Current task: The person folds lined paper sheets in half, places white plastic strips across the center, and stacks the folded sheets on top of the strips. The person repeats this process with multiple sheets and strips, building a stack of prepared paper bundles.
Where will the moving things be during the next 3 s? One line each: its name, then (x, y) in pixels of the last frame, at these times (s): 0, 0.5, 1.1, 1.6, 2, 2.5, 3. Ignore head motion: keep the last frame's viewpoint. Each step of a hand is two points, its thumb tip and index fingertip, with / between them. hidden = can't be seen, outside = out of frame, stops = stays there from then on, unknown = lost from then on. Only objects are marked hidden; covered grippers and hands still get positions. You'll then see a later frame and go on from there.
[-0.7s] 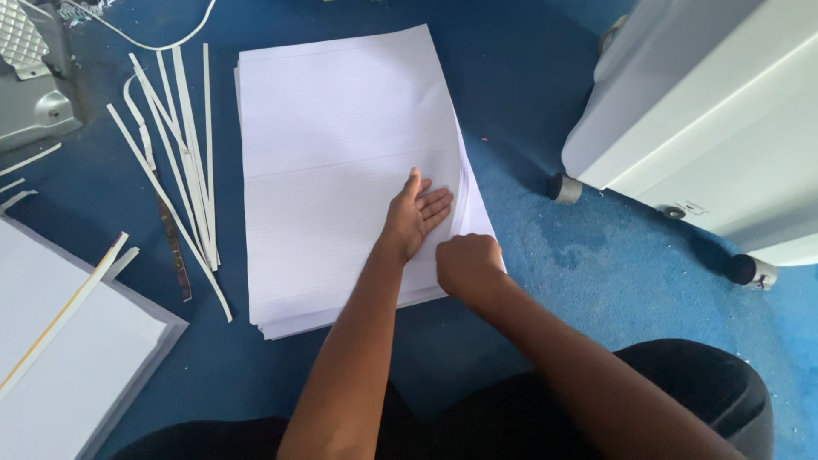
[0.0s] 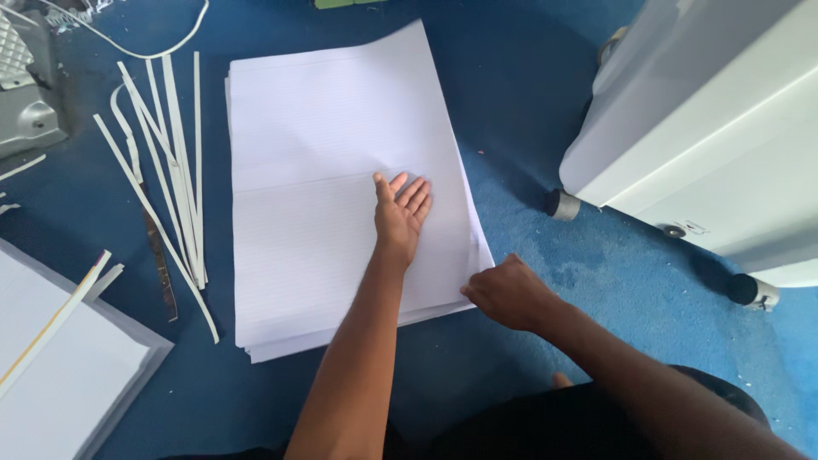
left hand: (375, 176)/(407, 174) (382, 177)/(410, 177) (384, 176)/(413, 176) (374, 175)/(412, 175) (361, 172)/(403, 171) (344, 161)/(384, 159) (330, 152)/(373, 151)
right hand: (468, 293)/(486, 300) (483, 274)/(490, 298) (489, 271)/(494, 297) (430, 278)/(435, 281) (459, 300)/(466, 299) (468, 305)/(477, 310) (458, 311)/(482, 312)

